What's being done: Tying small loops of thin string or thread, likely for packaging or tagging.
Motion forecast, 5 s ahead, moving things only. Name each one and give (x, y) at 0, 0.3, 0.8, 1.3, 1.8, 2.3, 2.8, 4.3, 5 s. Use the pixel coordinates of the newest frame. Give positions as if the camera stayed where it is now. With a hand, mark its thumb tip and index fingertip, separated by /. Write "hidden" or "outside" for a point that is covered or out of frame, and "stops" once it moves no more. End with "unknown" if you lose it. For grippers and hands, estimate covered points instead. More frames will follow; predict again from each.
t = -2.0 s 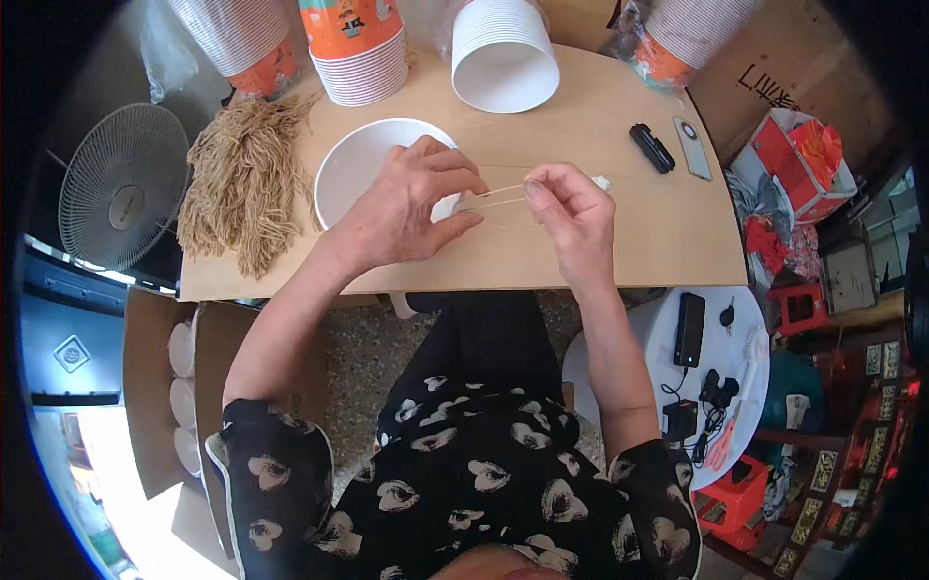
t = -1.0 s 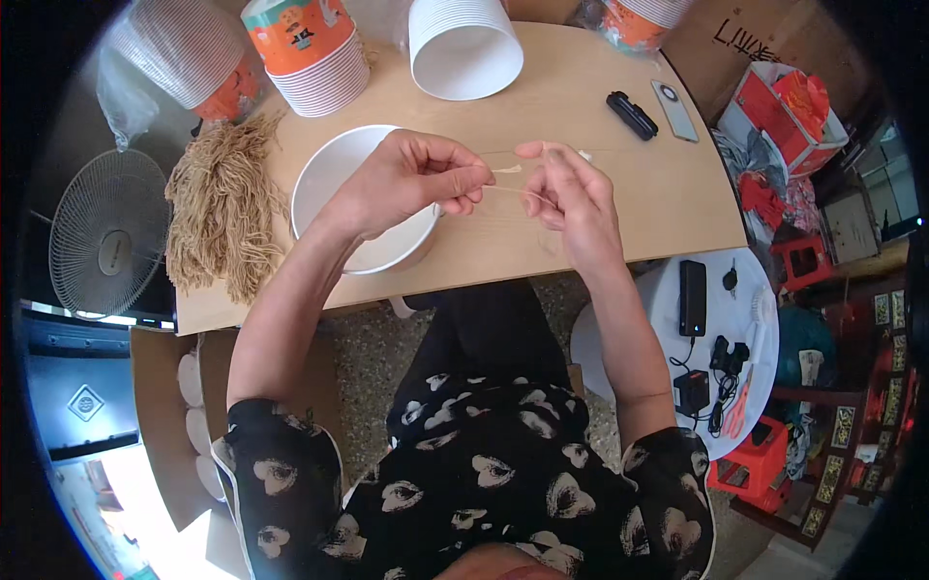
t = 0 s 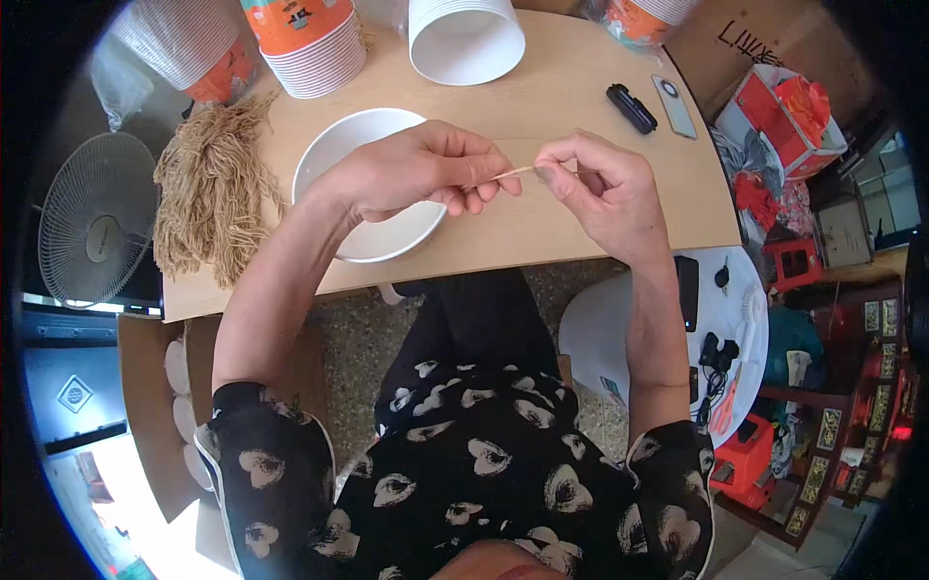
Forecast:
thin tan string: (515, 171) (520, 174) (496, 164) (490, 187) (496, 180) (487, 180) (483, 182) (477, 186) (475, 190)
left hand: (503, 162)/(511, 188) (501, 185)/(510, 190) (476, 183)/(485, 163) (467, 181)/(480, 187) (470, 199)/(481, 182) (475, 196)/(483, 166) (466, 203)/(469, 185) (459, 205)/(457, 195) (460, 184)/(461, 178)
right hand: (545, 173)/(545, 167) (537, 169)/(533, 168) (515, 158)/(507, 153) (515, 169)/(508, 165) (513, 166)/(508, 163) (491, 170)/(485, 177) (482, 174)/(481, 180) (491, 173)/(470, 170) (469, 211)/(486, 189)

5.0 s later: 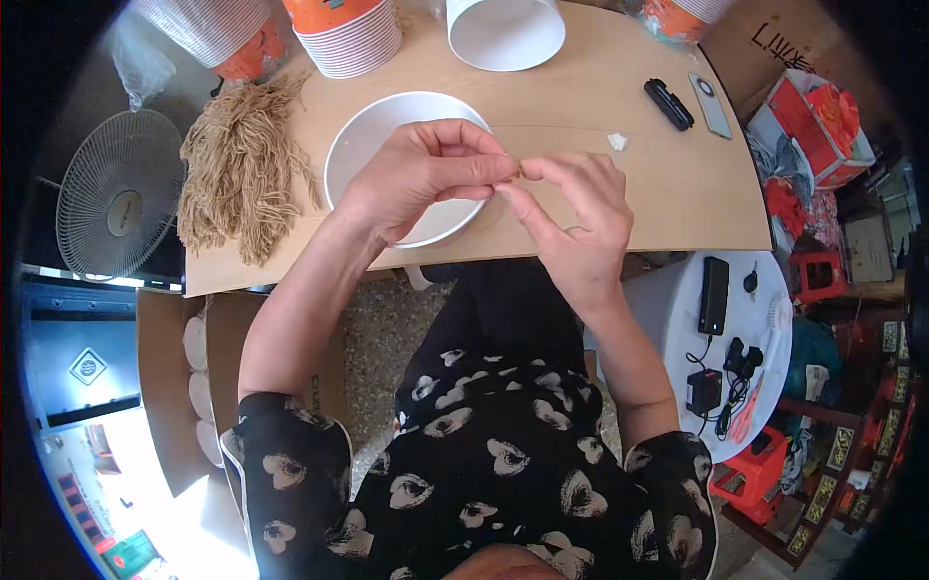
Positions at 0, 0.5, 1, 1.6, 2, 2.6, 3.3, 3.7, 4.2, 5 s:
thin tan string: (518, 171) (519, 164) (515, 160) (509, 171) (507, 174) (502, 176) (508, 172) (524, 162) (533, 151) (544, 166)
left hand: (504, 164)/(504, 159) (502, 167)/(508, 159) (502, 167)/(507, 158) (500, 159)/(505, 158) (498, 158)/(507, 160) (499, 157)/(501, 162) (495, 167)/(501, 163) (513, 189)/(518, 163) (516, 154)/(533, 178) (511, 170)/(530, 171)
right hand: (511, 192)/(530, 171) (519, 183)/(529, 174) (514, 181)/(528, 170) (522, 177)/(525, 171) (521, 180)/(525, 173) (515, 175)/(522, 173) (519, 171)/(521, 169) (552, 146)/(546, 143) (574, 138)/(568, 135) (578, 155)/(574, 154)

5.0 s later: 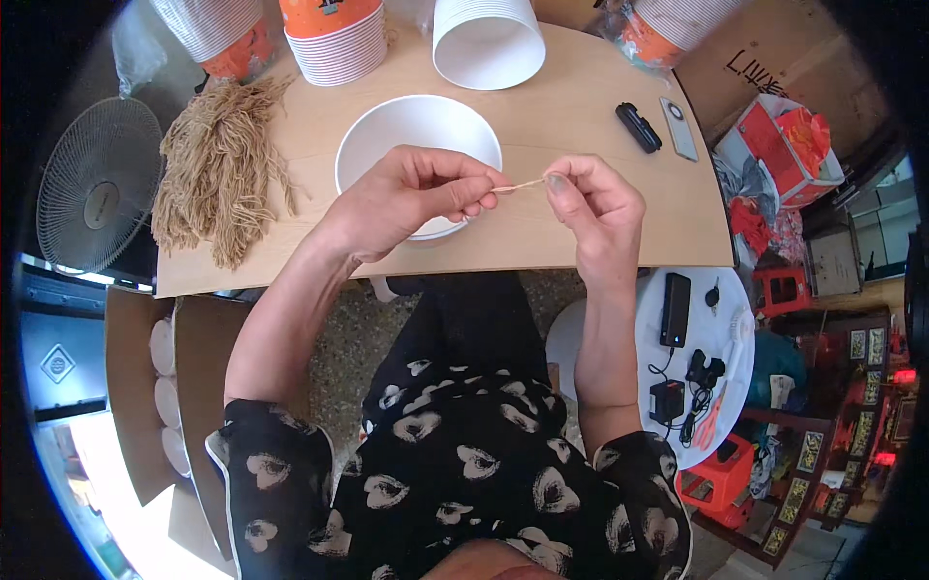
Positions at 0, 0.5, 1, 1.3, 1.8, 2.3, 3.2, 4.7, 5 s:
thin tan string: (520, 186) (507, 183) (498, 189) (502, 176) (487, 185) (493, 180) (493, 187) (482, 202) (483, 204)
left hand: (489, 188)/(506, 189) (493, 194)/(499, 155) (478, 195)/(482, 182) (480, 191)/(483, 195) (476, 184)/(481, 197) (485, 187)/(487, 186) (479, 197)/(480, 186) (469, 205)/(477, 191) (470, 204)/(477, 194)
right hand: (552, 176)/(548, 176) (516, 178)/(504, 170) (516, 169)/(503, 165) (531, 151)/(512, 146) (488, 208)/(500, 188) (495, 200)/(503, 198) (508, 184)/(494, 193) (487, 208)/(493, 181) (493, 210)/(496, 180)

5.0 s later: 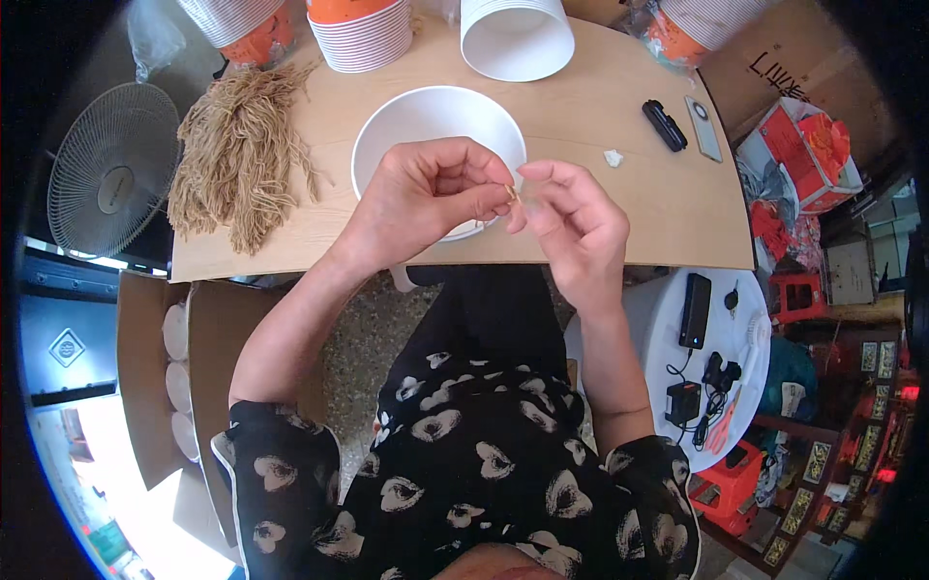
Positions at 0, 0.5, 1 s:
right hand: (524, 201)/(527, 171) (530, 192)/(524, 186) (565, 174)/(558, 178)

